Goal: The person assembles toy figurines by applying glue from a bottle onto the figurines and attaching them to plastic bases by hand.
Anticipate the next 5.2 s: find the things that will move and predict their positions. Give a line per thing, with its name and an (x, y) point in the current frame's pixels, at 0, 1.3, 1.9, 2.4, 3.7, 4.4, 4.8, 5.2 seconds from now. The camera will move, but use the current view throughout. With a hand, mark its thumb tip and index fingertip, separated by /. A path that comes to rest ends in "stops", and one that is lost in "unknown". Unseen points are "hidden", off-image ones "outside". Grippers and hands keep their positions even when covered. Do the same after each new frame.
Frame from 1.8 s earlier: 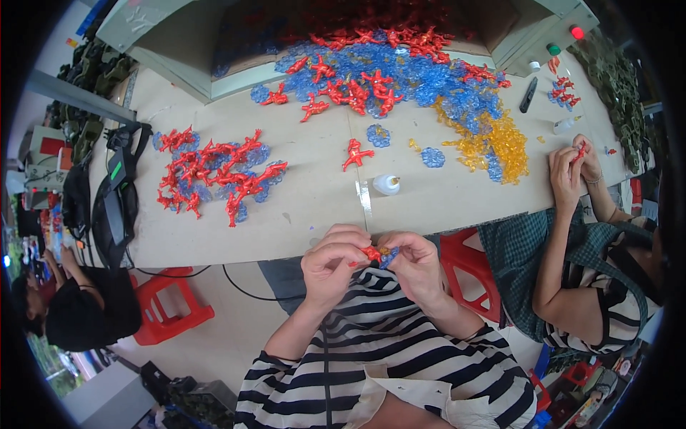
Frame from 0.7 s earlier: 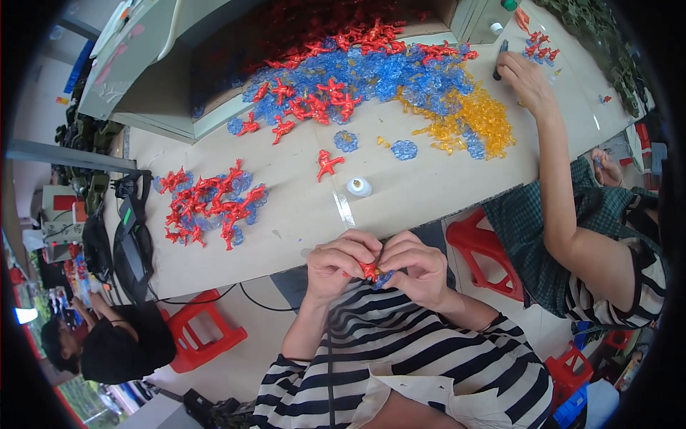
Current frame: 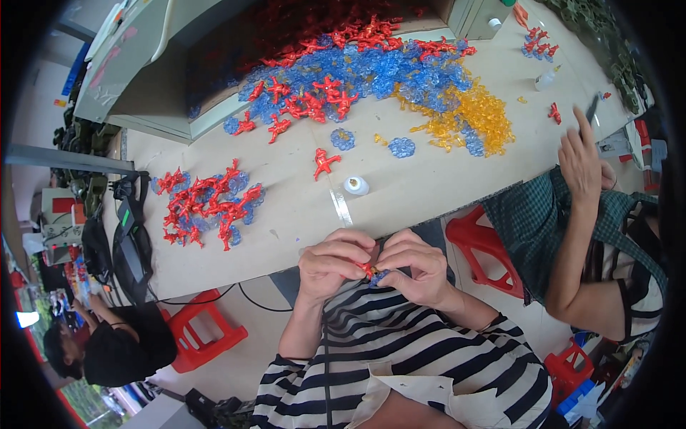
red toy figurine: (368, 270) (358, 263) (357, 260) (379, 266) (390, 264) (380, 259) (371, 259) (291, 229)
blue plastic base: (378, 278) (381, 275) (382, 271) (389, 283) (403, 266) (393, 260) (384, 262) (298, 221)
left hand: (359, 268)/(362, 275) (367, 268)/(350, 263) (359, 263)/(346, 261) (379, 270)/(372, 273) (386, 260)/(391, 256) (377, 256)/(379, 251) (371, 258)/(368, 252) (294, 234)/(288, 220)
right hand: (378, 280)/(381, 267) (381, 283)/(378, 268) (384, 282)/(378, 267) (388, 288)/(390, 273) (398, 270)/(395, 257) (387, 263)/(386, 252) (382, 265)/(378, 252) (397, 230)/(390, 211)

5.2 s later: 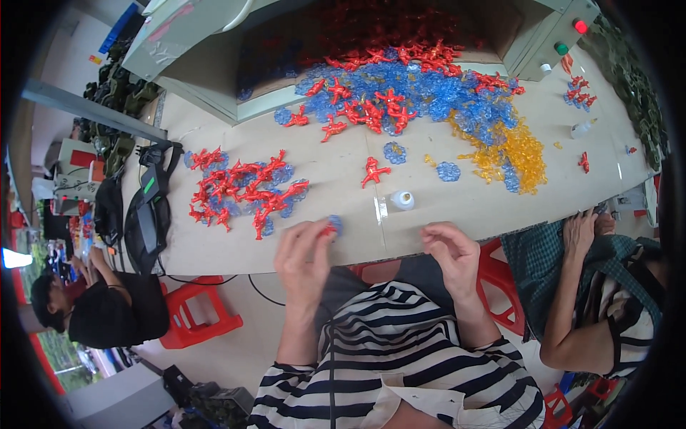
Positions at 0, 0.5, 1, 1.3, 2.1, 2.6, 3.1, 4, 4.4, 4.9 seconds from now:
red toy figurine: (326, 231) (299, 207) stops
blue plastic base: (334, 224) (307, 213) stops
red toy figurine: (373, 172) (372, 172) (393, 247) (387, 252) (367, 251) (372, 251) (375, 253) (366, 252) (366, 254) (398, 260)
blue plastic base: (394, 152) (394, 152) (394, 152) (394, 152) (394, 152) (394, 152) (394, 152) (394, 152) (393, 155) (426, 254)
white glue bottle with yellow nozzle: (402, 201) (398, 205) (432, 227) (419, 239) (429, 271) (436, 272) (434, 272) (395, 199) stops
left hand: (327, 236)/(325, 221) (375, 187)/(367, 160) (379, 249)/(383, 232) (385, 256)/(391, 241) (355, 245)/(374, 243) (357, 245)/(379, 239) (363, 249)/(384, 238) (354, 257)/(369, 241) (356, 258)/(372, 244) (388, 259)/(405, 247)
right hand: (427, 248)/(424, 228) (395, 217)/(401, 189) (414, 238)/(417, 212) (400, 246)/(406, 224) (415, 278)/(424, 253) (421, 279)/(427, 254) (420, 280)/(426, 255) (411, 211)/(408, 189) (406, 165)/(392, 148) (421, 274)/(420, 239)

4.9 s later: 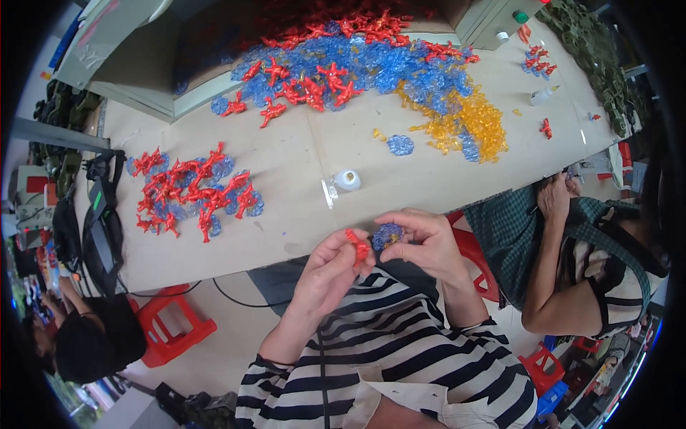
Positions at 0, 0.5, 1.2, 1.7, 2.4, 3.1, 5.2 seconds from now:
red toy figurine: (358, 247) (348, 248) (355, 251) (361, 258) (359, 263) (353, 265) (235, 222)
blue plastic base: (387, 236) (374, 247) (388, 253) (381, 262) (376, 269) (365, 281) hidden
left hand: (347, 246)/(364, 231) (337, 250)/(351, 233) (348, 252)/(356, 237) (358, 261)/(355, 254) (357, 261)/(357, 258) (354, 270)/(348, 266) (239, 232)/(228, 215)
right hand: (385, 257)/(379, 220) (385, 253)/(368, 234) (389, 264)/(378, 241) (384, 264)/(383, 250) (376, 272)/(379, 258) (369, 287)/(376, 270) (364, 211)/(371, 179)

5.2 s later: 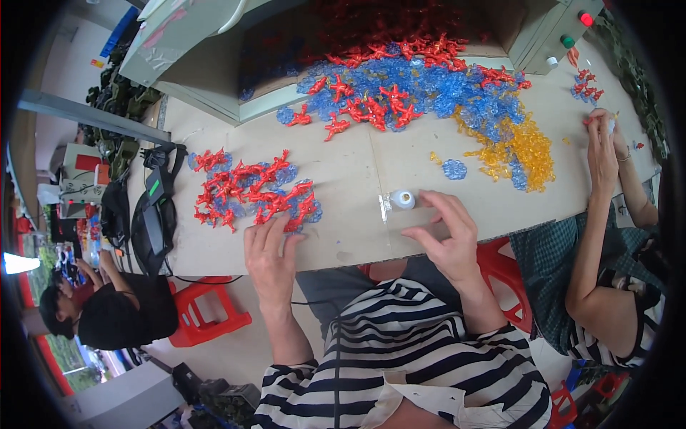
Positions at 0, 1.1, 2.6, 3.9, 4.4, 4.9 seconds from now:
white glue bottle with yellow nozzle: (402, 199) (440, 234) (444, 272) (405, 199) stops
red toy figurine: (299, 117) (377, 248) (381, 254) (371, 257) stops
red toy figurine: (407, 116) (407, 116) (407, 116) (408, 114) (408, 176) (408, 176)
left hand: (294, 234)/(286, 217) (373, 257)/(376, 239) (384, 261)/(382, 241) (367, 266)/(371, 239) (368, 269)/(366, 254) (365, 266)/(366, 251)
right hand: (414, 228)/(424, 198) (423, 242)/(434, 216) (424, 280)/(436, 251) (412, 120)/(420, 107) (433, 123)/(433, 118) (436, 121)/(435, 112)

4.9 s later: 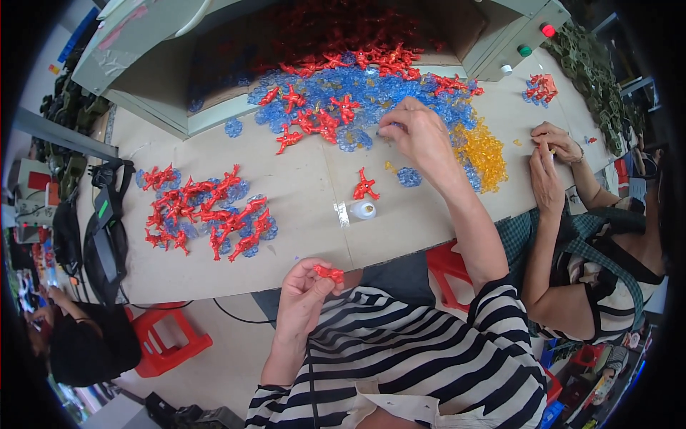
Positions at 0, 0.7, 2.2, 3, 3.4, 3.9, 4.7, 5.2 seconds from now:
red toy figurine: (329, 273) (374, 272) (376, 287) (375, 289) (375, 294) (382, 298) (371, 294) (300, 242)
blue plastic base: hidden (393, 269) (393, 291) (388, 304) (383, 311) (392, 308) (388, 298) (303, 234)
left hand: (327, 280)/(326, 264) (365, 275)/(375, 263) (368, 282)/(372, 280) (377, 298)/(371, 292) (374, 302)/(370, 300) (380, 301)/(382, 299) (373, 291)/(376, 288) (297, 249)/(294, 231)
right hand: (390, 130)/(389, 121) (401, 271)/(395, 250) (389, 293)/(391, 280) (387, 308)/(397, 293) (384, 312)/(392, 298) (389, 305)/(395, 295) (382, 296)/(387, 287) (380, 258)/(387, 231)

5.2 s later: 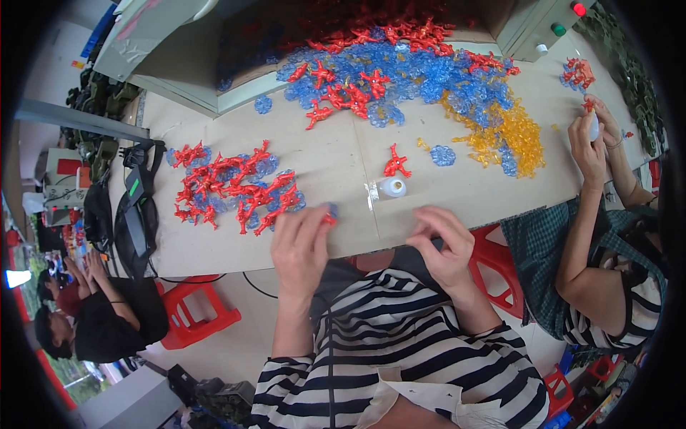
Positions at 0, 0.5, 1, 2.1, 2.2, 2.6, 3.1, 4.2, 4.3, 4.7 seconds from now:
white glue bottle with yellow nozzle: (393, 188) (420, 194) (443, 195) (445, 264) (440, 264) (430, 264) (436, 266) (411, 216) (418, 221) (420, 258)
red toy figurine: (327, 219) (310, 205) stops
red toy figurine: (397, 164) (397, 164) (397, 164) (365, 243) (364, 245) (365, 243) (370, 242) (349, 254) (345, 252) (337, 242)
blue plastic base: (331, 211) (314, 201) stops
blue plastic base: (392, 117) (392, 116) (412, 138) stops
left hand: (325, 226)/(322, 207) (380, 140)/(385, 121) (402, 129)/(403, 128) (356, 251)/(366, 238) (351, 248)/(366, 235) (353, 243)/(367, 233) (356, 244)/(370, 228) (339, 256)/(346, 242) (336, 253)/(340, 240) (331, 246)/(328, 233)
right hand: (409, 239)/(417, 211) (412, 205)/(420, 183) (429, 204)/(440, 183) (423, 271)/(435, 241) (420, 273)/(430, 243) (415, 269)/(422, 242) (416, 274)/(427, 245) (400, 228)/(401, 201) (403, 232)/(407, 203) (408, 262)/(411, 235)

